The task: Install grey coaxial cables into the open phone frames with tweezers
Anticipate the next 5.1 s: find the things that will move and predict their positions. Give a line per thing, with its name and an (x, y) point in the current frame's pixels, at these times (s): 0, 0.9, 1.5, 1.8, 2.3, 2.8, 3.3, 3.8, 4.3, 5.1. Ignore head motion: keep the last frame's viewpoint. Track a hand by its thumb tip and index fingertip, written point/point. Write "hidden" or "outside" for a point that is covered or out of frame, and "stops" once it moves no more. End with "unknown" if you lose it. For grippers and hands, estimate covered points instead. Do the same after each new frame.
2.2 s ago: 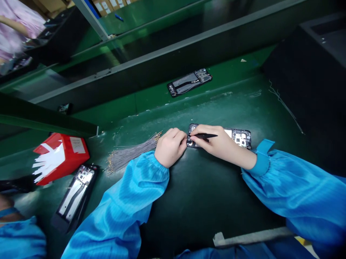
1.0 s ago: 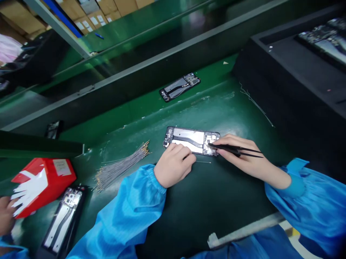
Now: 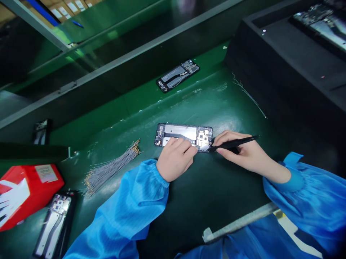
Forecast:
black tweezers: (234, 143) (220, 139) (214, 142) (212, 139) (209, 137) (208, 136) (206, 137) (204, 135) (202, 135) (200, 137)
open black phone frame: (183, 137) (184, 142) (182, 139) (181, 138) (182, 140) (177, 141) (179, 142) (176, 145) (173, 149) (169, 149)
left hand: (192, 153)/(193, 152) (193, 147)/(192, 149) (192, 154)/(202, 150) (194, 158)/(205, 153) (187, 152)/(198, 152) (190, 152)/(198, 151) (189, 153)/(197, 151) (185, 152)/(195, 153) (185, 153)/(192, 155) (186, 145)/(191, 147)
right hand: (218, 150)/(215, 148) (212, 143)/(204, 137) (210, 147)/(201, 139) (209, 146)/(200, 137) (208, 147)/(201, 137) (205, 147)/(199, 135) (205, 146)/(199, 136) (198, 146)/(197, 134) (198, 146)/(194, 135) (193, 146)/(193, 135)

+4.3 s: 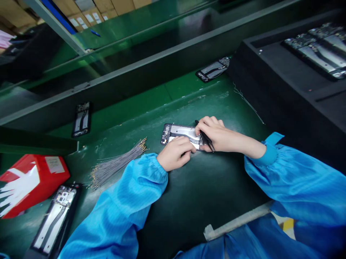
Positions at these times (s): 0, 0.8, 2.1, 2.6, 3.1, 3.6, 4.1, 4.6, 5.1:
black tweezers: (205, 137) (203, 138) (207, 142) (186, 94) (194, 103) (194, 103) (181, 141) (183, 142) (180, 139)
open black phone frame: (187, 137) (184, 137) (179, 138) (167, 83) (172, 78) stops
open black phone frame: (82, 119) (82, 119) (82, 119) (82, 119) (98, 109) (134, 113) (180, 139) (175, 143) (170, 139)
left hand: (189, 152)/(196, 154) (190, 145)/(194, 147) (187, 144)/(192, 146) (186, 143)/(189, 145) (120, 117)/(107, 113) (138, 127)/(129, 117) (146, 151)/(147, 147) (159, 147)/(161, 147) (160, 148)/(162, 150)
right hand: (201, 146)/(198, 136) (197, 146)/(196, 136) (200, 153)/(200, 138) (185, 97)/(185, 92) (193, 104)/(191, 101) (192, 105)/(190, 101) (175, 151)/(171, 138) (176, 143)/(168, 138) (169, 144)/(165, 142)

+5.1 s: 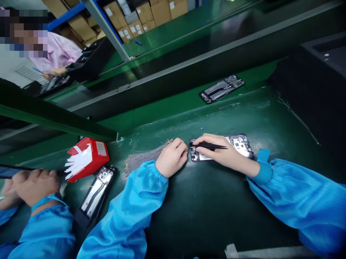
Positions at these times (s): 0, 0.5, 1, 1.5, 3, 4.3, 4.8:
black tweezers: (210, 146) (208, 145) (208, 146) (207, 150) (249, 136) (251, 159) (251, 159)
open black phone frame: (221, 147) (220, 148) (220, 149) (220, 149) (218, 149) (210, 150) (210, 149)
thin grey coaxial cable: hidden hidden hidden hidden (208, 173) (217, 163) (217, 163)
left hand: (186, 151)/(187, 153) (188, 153)/(188, 155) (188, 153)/(187, 155) (188, 153)/(187, 155) (196, 165)/(195, 167) (214, 164)/(210, 166) (214, 164)/(210, 165)
right hand: (198, 149)/(193, 146) (197, 150)/(197, 153) (200, 150)/(196, 148) (200, 152)/(196, 153) (238, 141)/(240, 148) (235, 161)/(232, 161) (234, 162)/(232, 161)

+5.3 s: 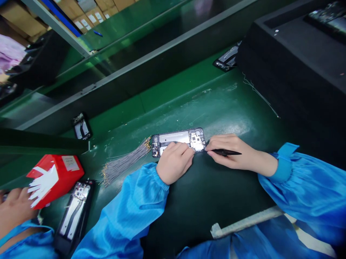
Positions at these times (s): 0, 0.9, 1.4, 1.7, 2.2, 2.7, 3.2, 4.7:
black tweezers: (224, 152) (204, 138) (200, 133) (199, 133) (197, 132) (199, 134) (200, 133) (196, 133)
left hand: (194, 154)/(190, 156) (190, 150)/(195, 146) (193, 159)/(201, 155) (192, 159)/(201, 153) (193, 159)/(201, 154) (191, 159)/(200, 154) (186, 153)/(196, 152) (183, 155)/(193, 153)
right hand: (210, 154)/(207, 155) (204, 146)/(195, 140) (203, 147)/(193, 137) (203, 146)/(193, 136) (202, 147)/(192, 136) (202, 146)/(194, 138) (202, 148)/(194, 137) (197, 148)/(192, 137)

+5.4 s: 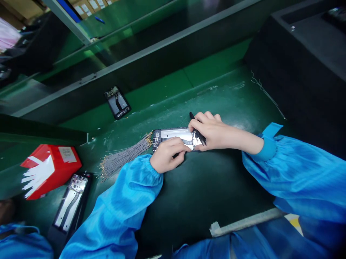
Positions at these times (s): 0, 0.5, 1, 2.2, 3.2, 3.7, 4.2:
black tweezers: (197, 129) (195, 129) (193, 133) (194, 132) (204, 101) (199, 109) (185, 140)
open black phone frame: (179, 140) (178, 141) (178, 142) (181, 144) (217, 48) stops
open black phone frame: (117, 103) (117, 103) (117, 103) (117, 103) (142, 92) (161, 97) (187, 123)
left hand: (185, 151)/(193, 153) (185, 155)/(191, 160) (184, 154)/(190, 157) (181, 155)/(188, 152) (164, 109)/(160, 100) (178, 118)/(176, 111) (145, 135)/(145, 131)
right hand: (197, 146)/(194, 133) (194, 146)/(191, 132) (194, 145)/(190, 136) (192, 146)/(190, 136) (200, 105)/(199, 99) (194, 115)/(190, 107) (181, 146)/(181, 141)

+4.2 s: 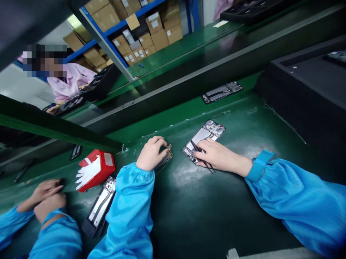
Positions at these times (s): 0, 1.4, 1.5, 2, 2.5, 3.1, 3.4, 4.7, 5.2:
black tweezers: (202, 156) (205, 145) stops
open black phone frame: (204, 141) (216, 148) stops
left hand: (167, 149)/(167, 146) (191, 155)/(191, 157) stops
right hand: (198, 162)/(197, 157) (199, 151)/(198, 153) stops

